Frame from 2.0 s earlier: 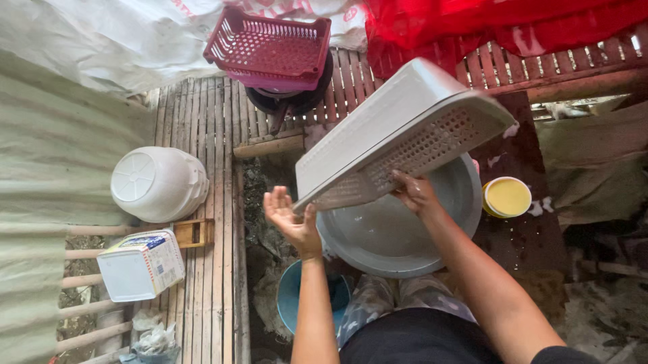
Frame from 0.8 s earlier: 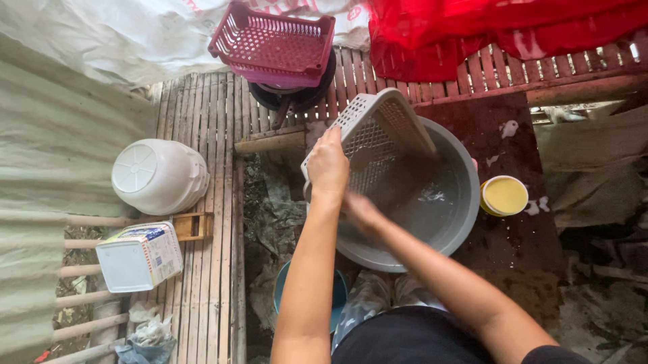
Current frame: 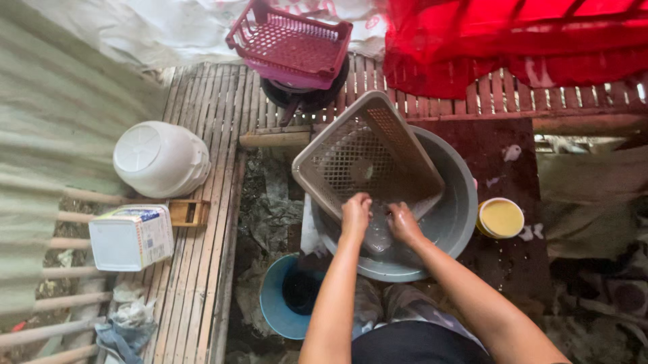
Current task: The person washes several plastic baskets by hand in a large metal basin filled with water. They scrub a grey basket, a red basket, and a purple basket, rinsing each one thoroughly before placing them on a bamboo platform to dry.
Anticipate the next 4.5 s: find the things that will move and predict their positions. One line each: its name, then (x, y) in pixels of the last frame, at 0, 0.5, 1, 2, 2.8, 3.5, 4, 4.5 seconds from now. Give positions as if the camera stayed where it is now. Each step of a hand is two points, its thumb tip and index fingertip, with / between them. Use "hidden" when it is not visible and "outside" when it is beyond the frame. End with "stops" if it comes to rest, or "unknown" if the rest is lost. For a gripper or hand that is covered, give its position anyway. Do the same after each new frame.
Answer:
grey perforated plastic basket: (367, 170) (355, 173) (434, 157) stops
black water dipper: (302, 290) (302, 290) (302, 290) (299, 290) (300, 291) (304, 273) (414, 156) (437, 112)
left hand: (369, 198)/(368, 193) (299, 228)/(306, 225) (252, 308)/(254, 302) (303, 308)/(314, 310) (295, 302)/(297, 301) (272, 285)/(264, 266) (353, 163)/(360, 149) (401, 161)/(401, 170)
right hand: (387, 216)/(388, 211) (322, 215)/(318, 209) (285, 293)/(283, 291) (315, 302)/(313, 294) (326, 302)/(329, 298) (323, 297)/(323, 329) (410, 218)/(403, 223) (417, 158)/(425, 147)

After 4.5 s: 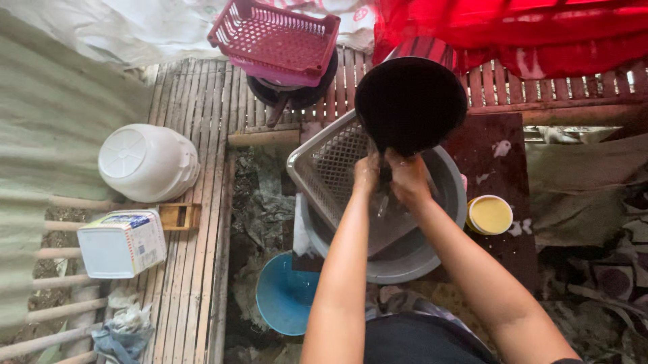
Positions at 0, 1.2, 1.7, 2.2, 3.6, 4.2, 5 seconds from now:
grey perforated plastic basket: (344, 182) (385, 168) (369, 171) (370, 185) (370, 176) (369, 176) (378, 173)
black water dipper: (410, 104) (476, 61) (430, 53) (416, 54) (422, 66) (424, 63) (440, 35)
left hand: (381, 152)/(382, 162) (374, 136)/(382, 135) (362, 134)/(369, 116) (383, 123)/(374, 97) (381, 121)/(371, 91) (365, 108)/(358, 96) (379, 121)/(379, 99)
right hand: (393, 150)/(401, 139) (452, 123)/(444, 130) (411, 115)/(405, 111) (401, 112)/(402, 96) (409, 127)/(414, 112) (407, 133)/(419, 113) (411, 67)/(421, 47)

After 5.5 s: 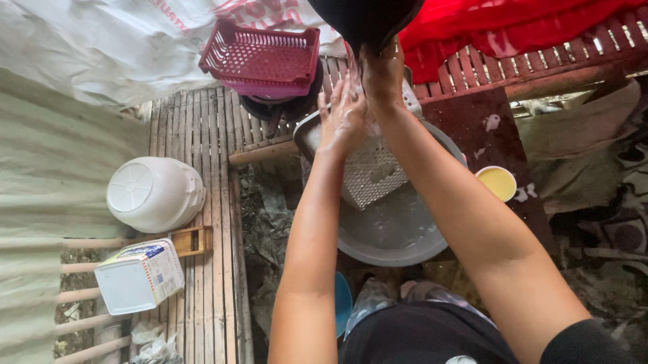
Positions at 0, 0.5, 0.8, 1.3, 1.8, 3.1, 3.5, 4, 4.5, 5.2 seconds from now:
grey perforated plastic basket: (367, 157) (367, 151) (369, 151) (376, 130) (363, 187) (367, 179) (383, 173) (369, 163) (373, 160) (374, 157)
black water dipper: (364, 16) (325, 20) (379, 21) (286, 75) (231, 272) (338, 289) stops
left hand: (366, 117)/(364, 85) (368, 107)/(367, 78) (358, 106)/(339, 88) (305, 152)/(301, 142) (308, 200)/(313, 195) (305, 186)/(299, 169) (331, 126)/(327, 119) (358, 162)/(349, 121) (368, 162)/(355, 120) (371, 158)/(356, 122)
right hand: (365, 45)/(369, 29) (360, 47)/(368, 26) (382, 50)/(383, 38) (299, 143)/(300, 128) (240, 295)/(251, 291) (306, 174)/(293, 150) (415, 191)/(413, 179) (370, 218)/(368, 219) (364, 167)/(369, 161) (359, 178)/(355, 174)

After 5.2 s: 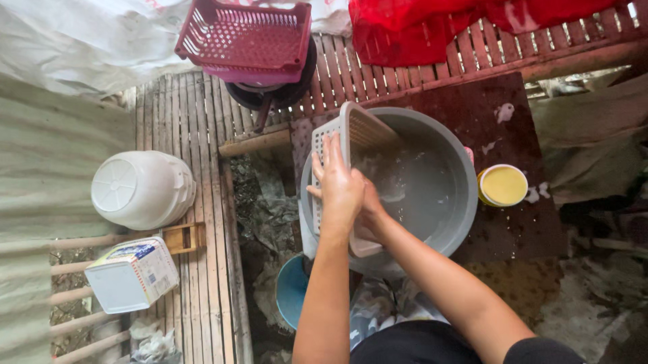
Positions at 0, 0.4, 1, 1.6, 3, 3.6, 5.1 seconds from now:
grey perforated plastic basket: (356, 177) (350, 183) (351, 197) (404, 152) (367, 183) (350, 183) (358, 189)
left hand: (353, 178)/(336, 137) (348, 186)/(331, 141) (289, 205)/(279, 175) (348, 198)/(335, 187) (351, 163)/(342, 145) (323, 158)/(321, 140) (326, 142)/(316, 129)
right hand: (347, 185)/(342, 180) (340, 169)/(339, 152) (416, 184)/(429, 176) (472, 127)/(487, 113) (375, 174)/(362, 172) (423, 151)/(421, 164) (425, 159)/(421, 166)

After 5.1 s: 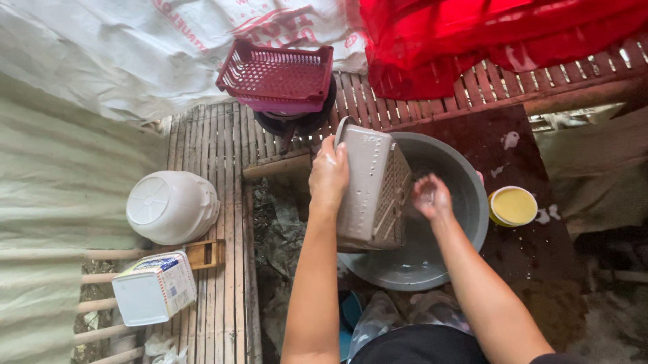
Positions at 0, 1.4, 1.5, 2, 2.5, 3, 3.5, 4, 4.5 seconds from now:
grey perforated plastic basket: (370, 189) (371, 201) (366, 201) (374, 200) (363, 207) (374, 173) (393, 171) (390, 164) (373, 178)
left hand: (341, 147)/(333, 138) (372, 143)/(357, 146) (369, 143)/(355, 147) (384, 150)/(366, 155) (349, 155)/(344, 158) (279, 175)/(295, 171) (296, 164)/(291, 148) (366, 144)/(350, 139) (336, 158)/(324, 168)
right hand: (431, 170)/(428, 176) (394, 157)/(388, 147) (394, 159)/(385, 147) (430, 177)/(422, 175) (424, 161)/(416, 160) (441, 170)/(426, 170) (474, 97)/(455, 104) (429, 89)/(423, 96) (435, 183)/(427, 183)

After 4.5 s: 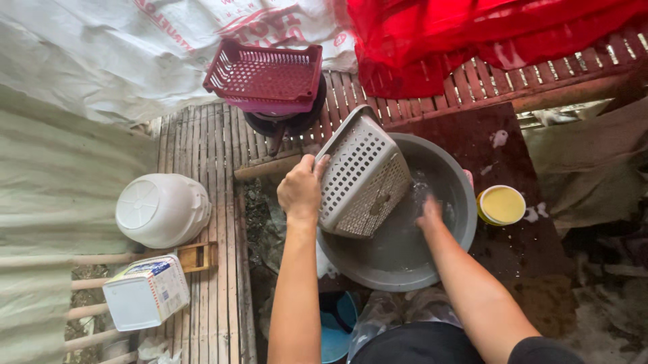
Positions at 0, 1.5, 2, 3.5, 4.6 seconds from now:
grey perforated plastic basket: (362, 177) (338, 186) (342, 197) (339, 195) (396, 184)
left hand: (325, 158)/(313, 168) (306, 172)/(302, 176) (290, 189)/(281, 163) (290, 160)/(285, 160) (376, 239)/(375, 228)
right hand: (426, 181)/(417, 181) (363, 165)/(358, 155) (410, 177)/(406, 172) (393, 177)/(384, 181) (401, 182)/(421, 143)

